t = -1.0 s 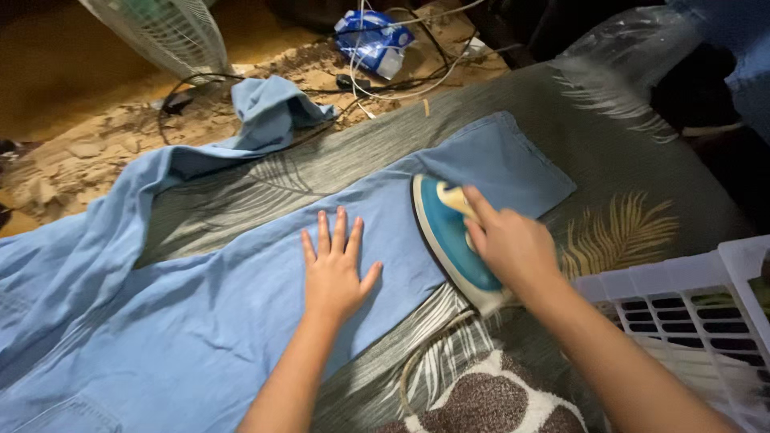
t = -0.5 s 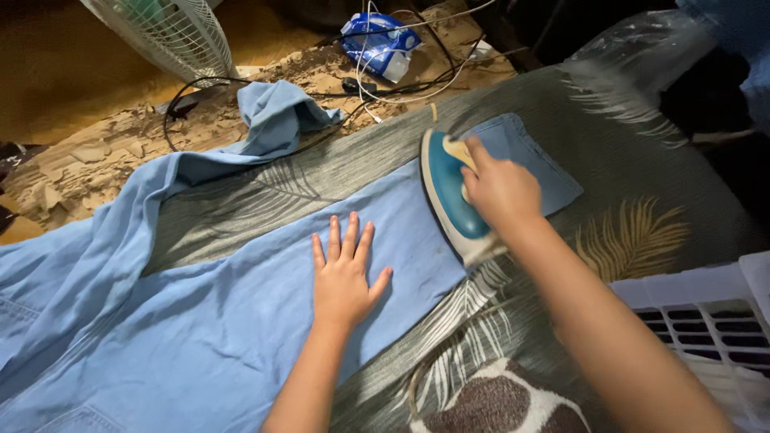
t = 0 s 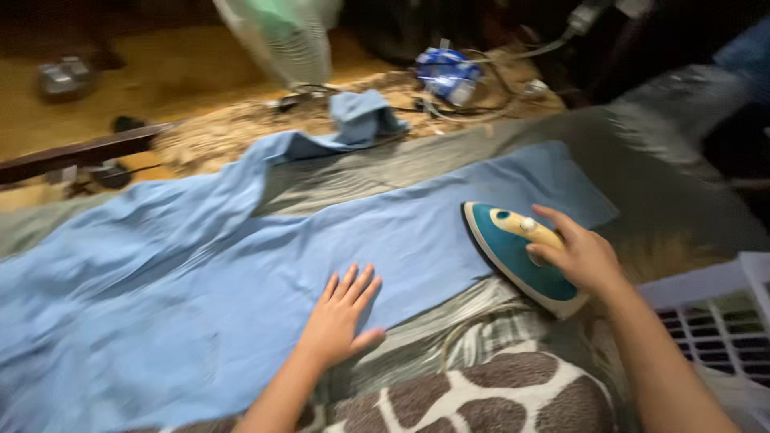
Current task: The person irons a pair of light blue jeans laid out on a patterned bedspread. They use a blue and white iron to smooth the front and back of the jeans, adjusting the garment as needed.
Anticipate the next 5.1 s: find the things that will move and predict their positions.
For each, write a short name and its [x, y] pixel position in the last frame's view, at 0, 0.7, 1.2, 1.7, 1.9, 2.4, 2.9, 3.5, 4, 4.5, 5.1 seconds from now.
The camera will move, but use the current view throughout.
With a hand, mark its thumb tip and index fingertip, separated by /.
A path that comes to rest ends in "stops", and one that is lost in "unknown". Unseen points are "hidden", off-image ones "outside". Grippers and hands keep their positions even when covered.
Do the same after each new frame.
blue and white iron: [523, 255] [333, 310] [277, 356] [266, 364] [246, 370] [320, 340] [231, 376] [330, 320] [213, 335] [239, 366] [172, 361]
left hand: [380, 329]/[373, 275] [224, 409]/[214, 335] [123, 420]/[91, 352] [132, 395]/[94, 346] [125, 395]/[87, 350] [125, 400]/[87, 352] [115, 389]/[88, 351] [131, 412]/[78, 353] [130, 416]/[78, 352] [129, 422]/[77, 356] [132, 427]/[73, 351]
right hand: [528, 251]/[533, 212] [311, 319]/[334, 288] [250, 378]/[302, 335] [236, 376]/[292, 347] [216, 392]/[271, 354] [293, 352]/[339, 327] [203, 404]/[257, 362] [302, 323]/[347, 299] [166, 335]/[230, 313] [188, 370]/[255, 349] [126, 385]/[187, 342]

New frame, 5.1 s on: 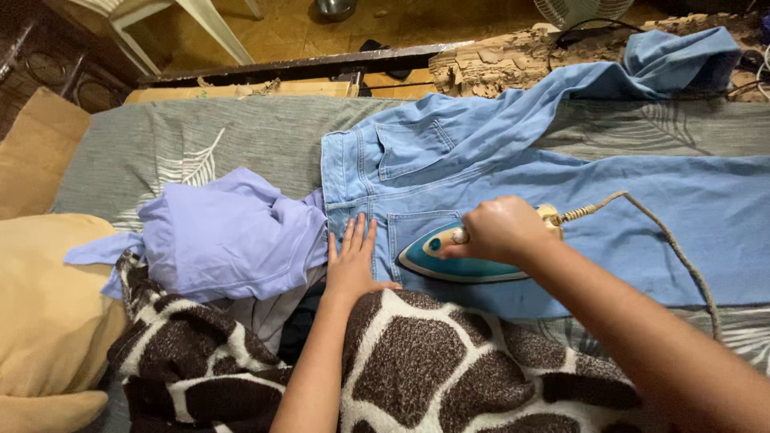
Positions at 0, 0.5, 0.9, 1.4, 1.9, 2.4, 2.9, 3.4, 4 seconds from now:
blue and white iron: [474, 250] [527, 233] [597, 245] [733, 223] outside outside outside outside outside
light blue jeans: [535, 190] [551, 187] [539, 191] [510, 196] [541, 206] [524, 217] [540, 215] [536, 210] [535, 201]
left hand: [398, 292]/[370, 219] [375, 251]/[336, 222] [377, 261]/[355, 245] [306, 238]/[287, 230] [455, 233]/[440, 191] [631, 284]/[664, 259] [594, 300]/[638, 267] [706, 302]/[706, 262] [675, 231]/[673, 223]
right hand: [440, 256]/[484, 239] [528, 215]/[549, 221] [638, 247]/[626, 265] outside/[769, 264] outside outside outside outside outside

